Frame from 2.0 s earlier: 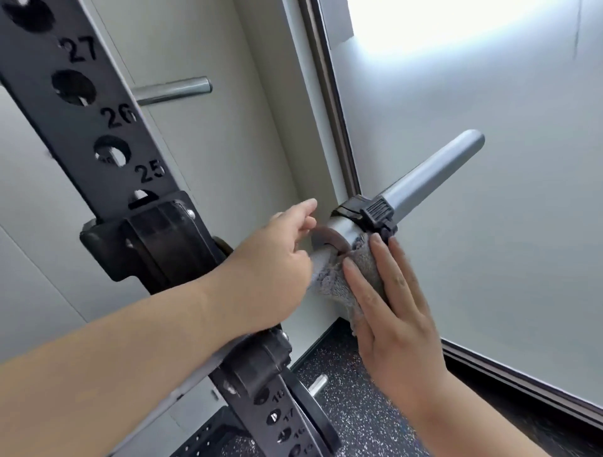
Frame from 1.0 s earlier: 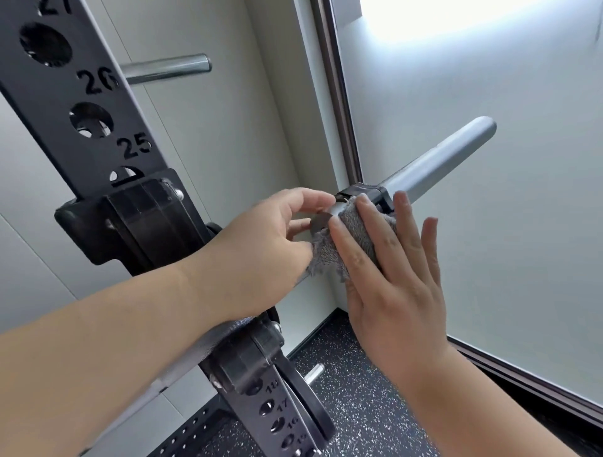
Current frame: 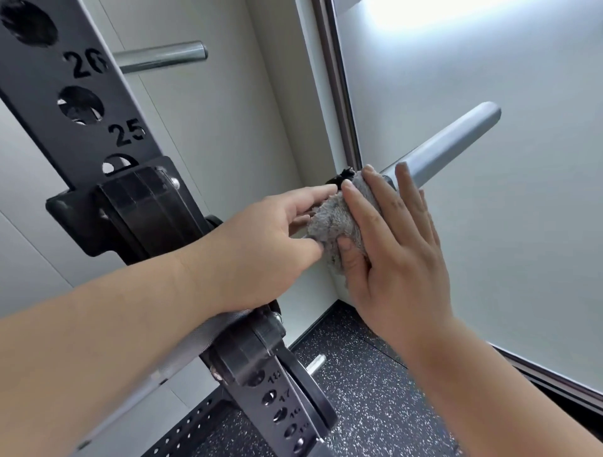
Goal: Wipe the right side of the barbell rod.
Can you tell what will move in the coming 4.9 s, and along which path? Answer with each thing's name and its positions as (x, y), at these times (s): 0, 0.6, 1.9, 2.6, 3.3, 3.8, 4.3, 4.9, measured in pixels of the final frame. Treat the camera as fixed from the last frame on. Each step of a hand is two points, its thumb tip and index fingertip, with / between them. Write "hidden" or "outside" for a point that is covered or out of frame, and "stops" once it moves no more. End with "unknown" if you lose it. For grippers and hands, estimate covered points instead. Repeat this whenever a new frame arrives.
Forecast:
grey cleaning cloth: (337, 219) (345, 236) (371, 204) (399, 159) (393, 183) (413, 169) (422, 156) (409, 171)
black barbell collar clamp: (347, 179) (358, 178) (351, 191) (385, 198) (384, 193) (381, 198) (380, 198) (374, 200)
left hand: (319, 245)/(343, 188) (320, 245)/(335, 193) (393, 215)/(362, 159) (401, 194)/(383, 166) (404, 193)/(390, 158) (397, 195)/(384, 170) (398, 195)/(386, 171) (383, 189)/(364, 191)
right hand: (353, 226)/(356, 182) (351, 246)/(365, 198) (380, 181)/(374, 154) (418, 150)/(403, 132) (414, 164)/(393, 165) (426, 152)/(404, 147) (441, 131)/(422, 135) (410, 149)/(403, 157)

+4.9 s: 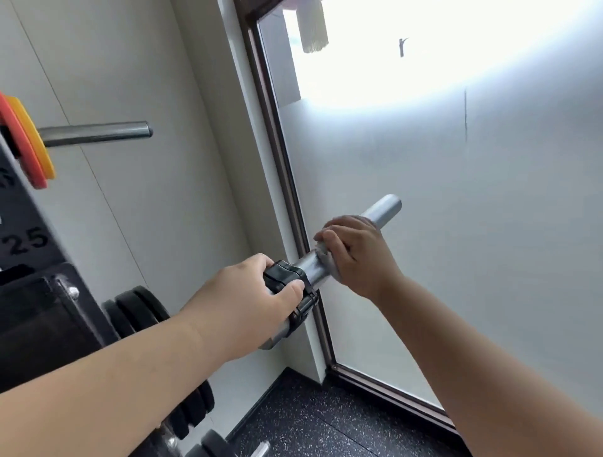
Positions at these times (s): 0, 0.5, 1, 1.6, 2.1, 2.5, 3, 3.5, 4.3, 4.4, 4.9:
grey cleaning cloth: (327, 256) (322, 262) (339, 243) (354, 236) (348, 235) (320, 249) (330, 260) (332, 249) (377, 220) (384, 218) (381, 216)
left hand: (297, 280)/(282, 280) (305, 277)/(285, 260) (313, 277)/(293, 239) (317, 283)/(294, 251) (311, 274)/(292, 265) (299, 272)/(288, 269) (297, 276)/(289, 268) (299, 275)/(290, 263) (302, 271)/(288, 273) (305, 273)/(293, 270) (306, 280)/(305, 272)
right hand: (325, 238)/(321, 243) (322, 238)/(313, 246) (338, 223)/(332, 234) (356, 224)/(352, 225) (347, 224)/(353, 207) (336, 268)/(310, 239) (341, 252)/(312, 241) (332, 238)/(315, 239) (375, 201)/(367, 193) (377, 199)/(376, 189) (380, 196)/(375, 193)

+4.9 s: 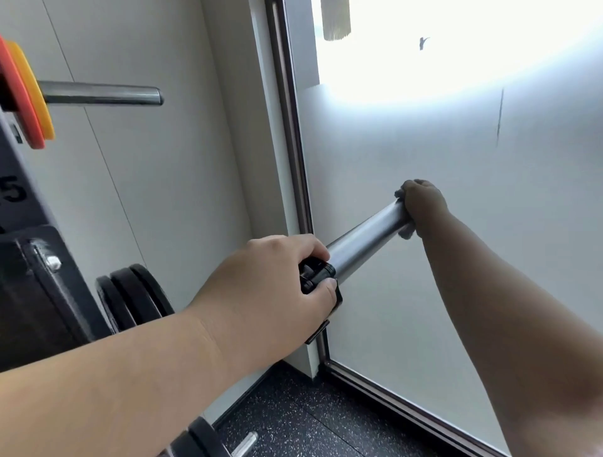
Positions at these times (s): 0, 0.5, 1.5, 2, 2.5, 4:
grey cleaning cloth: (405, 212) (401, 206) (369, 230) (364, 233) (373, 226) (342, 255)
left hand: (334, 275)/(331, 264) (333, 261)/(311, 259) (337, 275)/(309, 265) (337, 278)/(303, 275) (329, 268)/(308, 266) (332, 268)/(302, 260)
right hand: (408, 190)/(401, 187) (406, 184)/(385, 196) (374, 214)/(361, 220) (371, 207)/(355, 221) (370, 220)/(369, 221) (346, 217)/(319, 231)

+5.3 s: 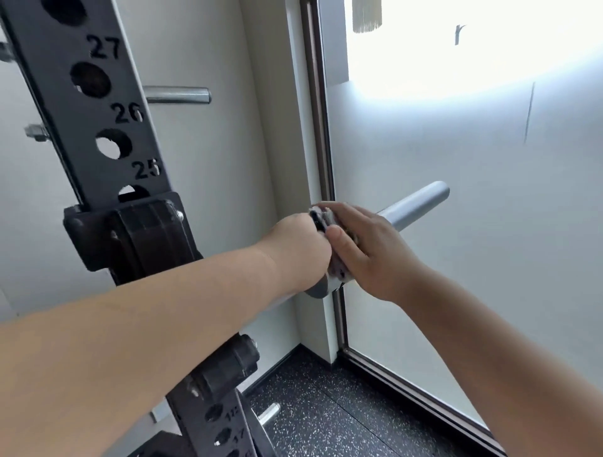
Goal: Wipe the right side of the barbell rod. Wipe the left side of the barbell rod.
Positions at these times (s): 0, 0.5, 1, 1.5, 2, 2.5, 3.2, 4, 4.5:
grey cleaning cloth: (335, 253) (205, 299) (38, 452) hidden hidden hidden hidden hidden hidden
black barbell collar clamp: (318, 221) (336, 250) (336, 250) hidden hidden hidden hidden hidden hidden
left hand: (316, 230)/(315, 249) outside unknown
right hand: (331, 219)/(314, 208) (196, 257)/(166, 262) outside unknown

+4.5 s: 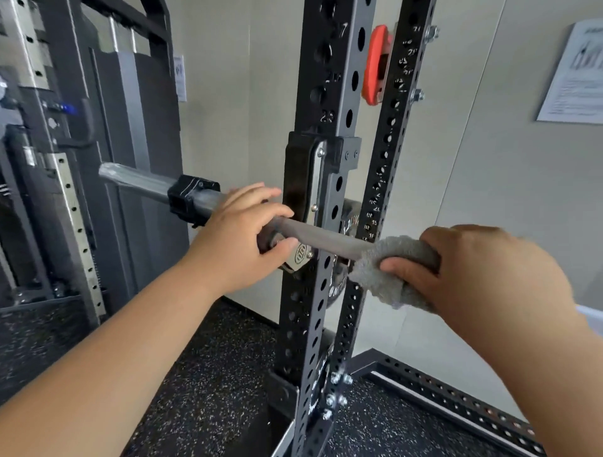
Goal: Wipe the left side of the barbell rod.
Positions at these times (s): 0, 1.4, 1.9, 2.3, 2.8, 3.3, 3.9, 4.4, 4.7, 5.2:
grey cleaning cloth: (394, 269) (305, 241) (318, 246) (315, 244) (307, 241) (306, 241) (303, 248) (295, 229) (302, 235) (315, 245)
left hand: (291, 237)/(290, 216) (258, 211)/(255, 199) (258, 208)/(257, 195) (257, 203)/(257, 199) (253, 194)/(258, 201) (247, 186)/(254, 204) (244, 189)/(252, 204) (260, 202)/(257, 203) stops
right hand: (381, 256)/(444, 271) (294, 221)/(332, 247) (311, 239)/(354, 251) (311, 248)/(351, 244) (295, 237)/(338, 238) (260, 212)/(314, 247) (257, 202)/(298, 237) (270, 201)/(304, 238) (284, 221)/(333, 252) (307, 247)/(341, 252)

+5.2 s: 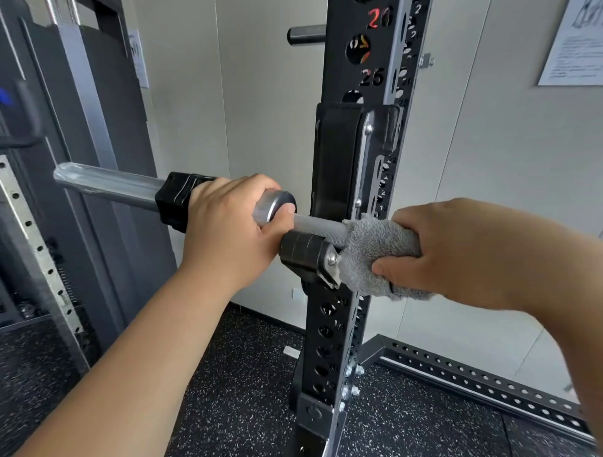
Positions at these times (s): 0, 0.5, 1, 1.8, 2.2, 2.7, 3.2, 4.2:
grey cleaning cloth: (377, 254) (367, 244) (351, 251) (336, 227) (388, 240) (385, 251) (429, 262) (491, 280)
left hand: (283, 199)/(279, 202) (282, 197)/(279, 203) (259, 182)/(277, 200) (279, 194)/(275, 201) (276, 192)/(276, 203) (276, 191)/(276, 202) (277, 192)/(277, 202) (402, 265)/(382, 249)
right hand: (371, 259)/(411, 260) (424, 287)/(428, 264) (291, 203)/(326, 263) (301, 199)/(362, 210) (351, 198)/(371, 237) (365, 255)/(428, 258) (410, 271)/(473, 268) (473, 291)/(552, 279)

